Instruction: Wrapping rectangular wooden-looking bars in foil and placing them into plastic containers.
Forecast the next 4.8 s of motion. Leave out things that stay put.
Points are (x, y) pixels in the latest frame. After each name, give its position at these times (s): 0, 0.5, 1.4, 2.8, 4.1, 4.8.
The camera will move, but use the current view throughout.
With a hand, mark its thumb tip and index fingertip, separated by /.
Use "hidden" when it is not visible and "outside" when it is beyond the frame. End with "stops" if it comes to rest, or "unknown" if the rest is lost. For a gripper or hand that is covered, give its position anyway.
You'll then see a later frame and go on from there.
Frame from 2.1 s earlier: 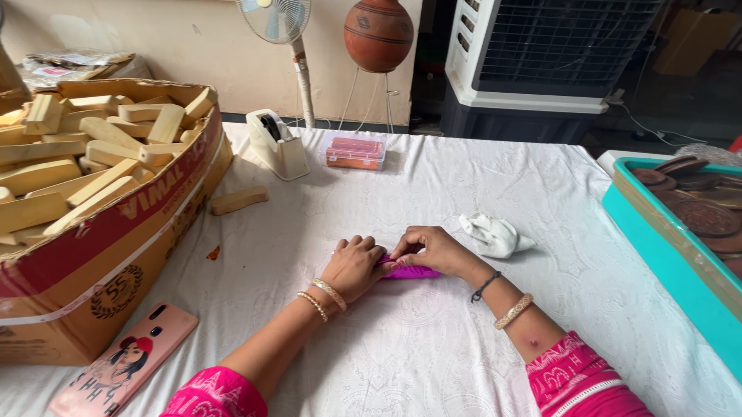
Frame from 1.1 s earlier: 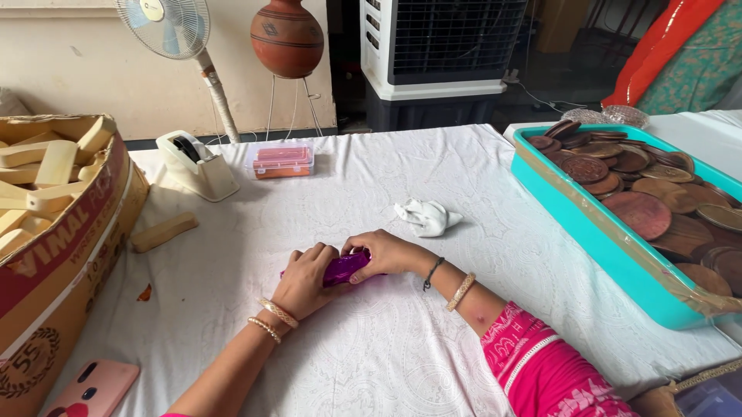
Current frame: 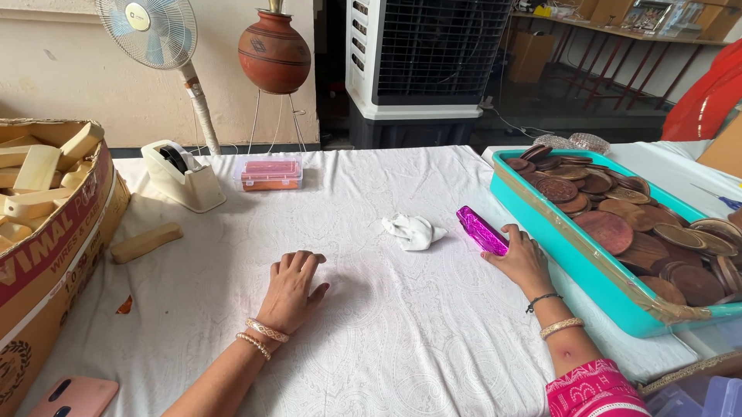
white wiping cloth: (413, 231) (413, 231) (413, 231) (413, 231) (391, 221) (331, 237)
clear hinged plastic container: hidden hidden hidden hidden (321, 266) (332, 279)
left hand: (326, 286)/(323, 260) (321, 282)/(324, 262) (304, 275)/(318, 259) (315, 295)/(328, 287) (284, 262)/(276, 234) (297, 258)/(299, 244)
right hand: (483, 256)/(506, 229) (514, 252)/(518, 246) outside outside (392, 237)/(383, 229) (324, 260)/(321, 229)

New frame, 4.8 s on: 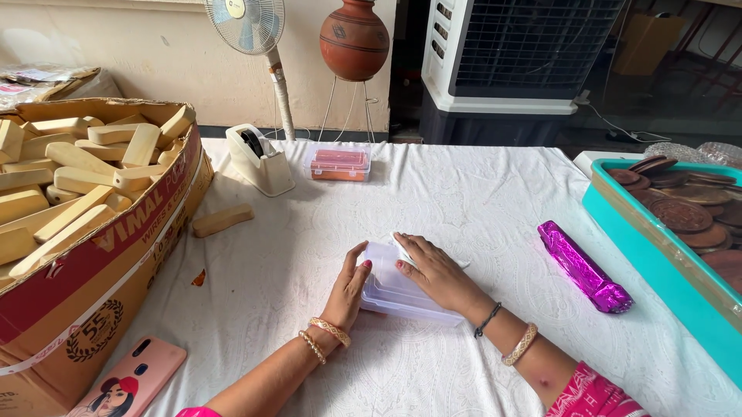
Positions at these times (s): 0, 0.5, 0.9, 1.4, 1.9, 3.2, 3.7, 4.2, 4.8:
white wiping cloth: (406, 247) (408, 247) (428, 289) (424, 283) (420, 277) (412, 309) (416, 237) (508, 271) (508, 271)
clear hinged plastic container: (400, 287) (390, 278) (398, 304) (380, 297) (401, 260) (388, 302) (412, 330) (391, 305) (394, 303)
left hand: (367, 262)/(369, 246) (362, 260)/(360, 241) (358, 253)/(369, 244) (371, 265)/(364, 239) (357, 256)/(357, 234) (340, 251)/(360, 270) (353, 260)/(373, 281) (356, 267)/(337, 252) (460, 264)/(463, 249)
right hand: (395, 269)/(394, 235) (394, 276)/(397, 237) (417, 263)/(391, 268) (409, 268)/(378, 269) (444, 250)/(417, 245) (403, 312)/(407, 303) (410, 276)/(402, 272) (531, 234)/(533, 226) (561, 286)/(570, 258)

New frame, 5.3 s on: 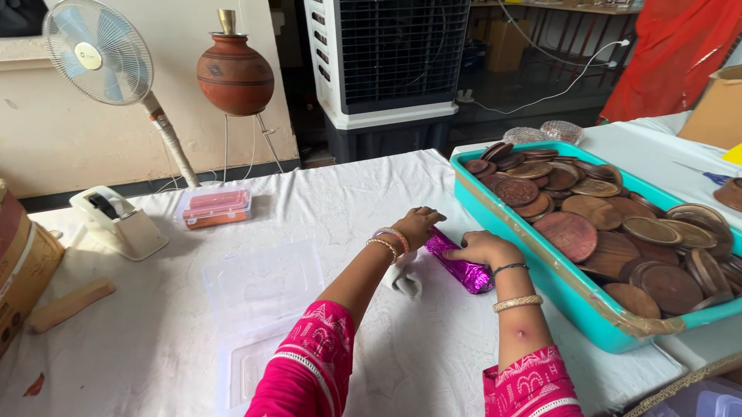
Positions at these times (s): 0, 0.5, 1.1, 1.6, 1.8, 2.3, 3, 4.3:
purple foil-wrapped bar: (456, 259) (456, 263) (453, 261) (368, 278) (289, 331) (251, 370) (264, 357) (276, 343)
left hand: (431, 233)/(443, 217) (435, 236)/(434, 231) (428, 244)/(446, 233) (350, 255)/(357, 245) (281, 311)/(288, 295) (244, 365)/(246, 351) (236, 365)/(247, 347) (237, 358)/(259, 331)
right hand: (444, 257)/(467, 256) (442, 260)/(460, 253) (438, 261)/(453, 263) (373, 280)/(374, 260) (315, 327)/(313, 301) (281, 373)/(282, 347) (281, 363)/(288, 335) (321, 324)/(302, 305)

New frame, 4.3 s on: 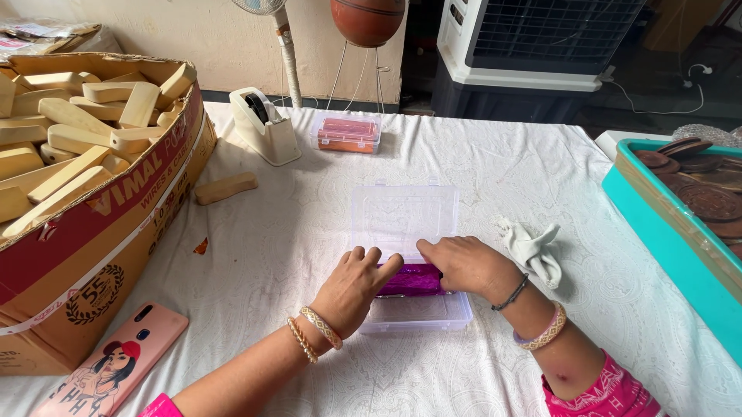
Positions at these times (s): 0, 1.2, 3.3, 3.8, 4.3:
purple foil-wrapped bar: (409, 280) (412, 280) (440, 251) stops
left hand: (366, 282)/(392, 265) (383, 295)/(387, 266) outside outside unknown
right hand: (444, 276)/(429, 253) (434, 293)/(417, 247) unknown

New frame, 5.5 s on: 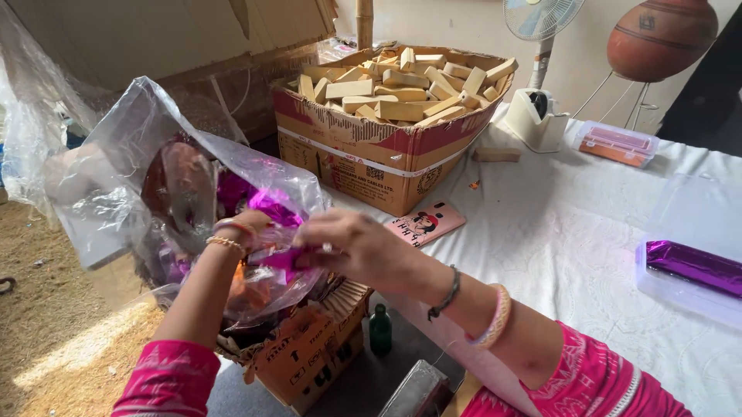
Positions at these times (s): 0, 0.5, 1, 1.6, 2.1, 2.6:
purple foil-wrapped bar: (698, 269) (698, 269) (698, 269) (698, 269) (689, 251) outside
clear hinged plastic container: (696, 261) (696, 261) (696, 261) (697, 265) (703, 258) outside
loose purple foil sheet: (269, 226) (494, 178) (707, 195) outside (737, 261) outside
clear plastic bag of foil sheets: (185, 208) (224, 228) (294, 231) hidden hidden hidden
left hand: (286, 220)/(277, 204) (233, 205)/(236, 203) unknown
right hand: (312, 270)/(301, 258) (566, 179)/(549, 166) outside outside outside outside

